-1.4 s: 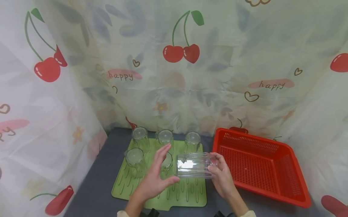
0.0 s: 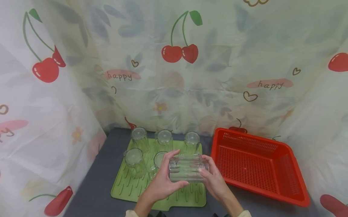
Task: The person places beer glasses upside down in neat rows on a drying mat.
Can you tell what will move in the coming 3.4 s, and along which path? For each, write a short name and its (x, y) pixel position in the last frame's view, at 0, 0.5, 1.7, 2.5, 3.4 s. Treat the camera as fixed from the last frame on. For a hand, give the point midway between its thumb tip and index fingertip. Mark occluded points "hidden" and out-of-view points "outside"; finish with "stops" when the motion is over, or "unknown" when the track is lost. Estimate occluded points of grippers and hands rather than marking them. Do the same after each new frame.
left hand: (184, 164) (185, 164) (189, 162) (194, 162) (199, 163)
right hand: (198, 161) (195, 160) (196, 161) (210, 152) (212, 149)

